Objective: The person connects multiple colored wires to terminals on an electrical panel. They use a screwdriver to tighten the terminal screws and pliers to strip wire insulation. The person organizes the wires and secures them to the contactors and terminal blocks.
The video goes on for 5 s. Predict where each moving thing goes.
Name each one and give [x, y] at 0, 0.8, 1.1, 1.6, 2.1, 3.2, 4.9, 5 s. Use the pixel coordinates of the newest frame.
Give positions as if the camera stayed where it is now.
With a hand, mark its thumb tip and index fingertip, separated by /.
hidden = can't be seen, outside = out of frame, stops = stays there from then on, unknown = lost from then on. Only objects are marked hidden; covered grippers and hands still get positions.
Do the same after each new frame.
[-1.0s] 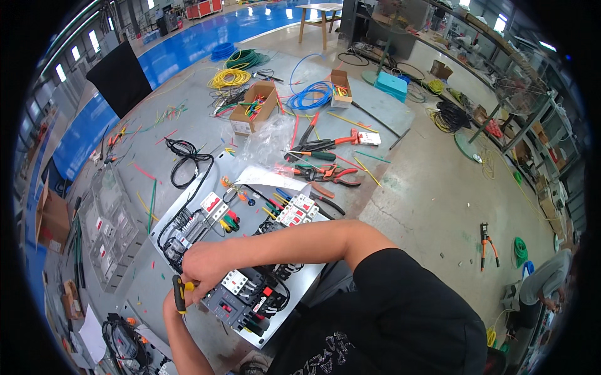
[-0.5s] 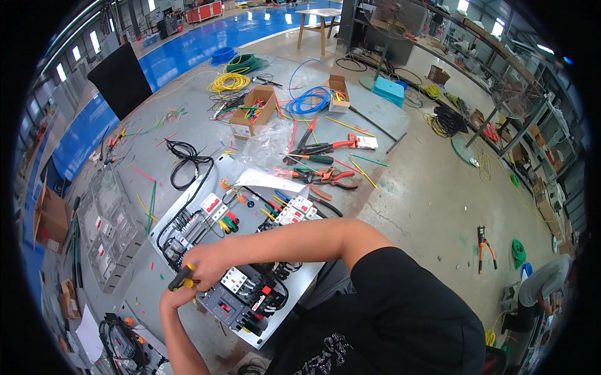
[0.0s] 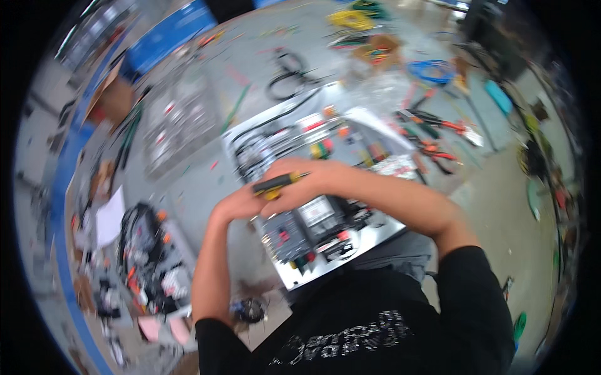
black and yellow T-handle hex wrench: [272, 192] [262, 187] [261, 181] [262, 119] [269, 130] [261, 137] [286, 159] [280, 166]
left hand: [271, 206]/[273, 196] [276, 202]/[281, 198] [280, 190]/[283, 189] [278, 193]/[281, 194] [289, 202]/[295, 200] [276, 200]/[284, 193] [273, 191]/[275, 190] [278, 191]/[270, 198]
right hand: [269, 210]/[272, 197] [276, 199]/[273, 190] [272, 193]/[268, 184] [262, 157]/[265, 150] [271, 168]/[276, 164] [266, 180]/[268, 167] [282, 188]/[282, 178] [281, 193]/[279, 183]

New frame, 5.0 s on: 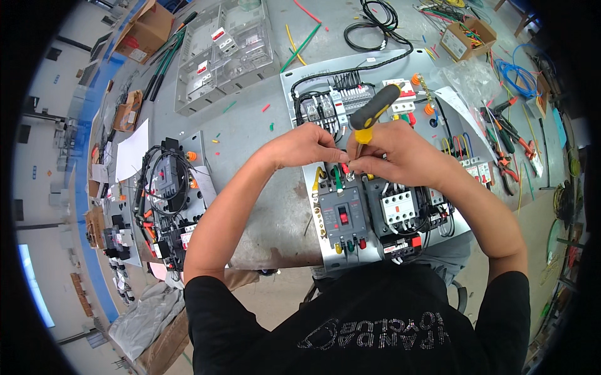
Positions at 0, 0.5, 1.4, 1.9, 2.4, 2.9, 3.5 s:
black and yellow T-handle hex wrench: [363, 134] [352, 134] [338, 146] [327, 141] [330, 149] [337, 145] [364, 181]
left hand: [343, 158]/[330, 162] [348, 154]/[347, 155] [340, 160]/[346, 157] [337, 157]/[343, 156] [328, 160]/[337, 158] [337, 159]/[341, 158] [340, 156]/[343, 154]
right hand: [356, 167]/[358, 154] [348, 167]/[350, 153] [345, 169]/[336, 157] [337, 166]/[328, 151] [340, 170]/[322, 150] [341, 169]/[337, 152] [354, 179]/[346, 174]

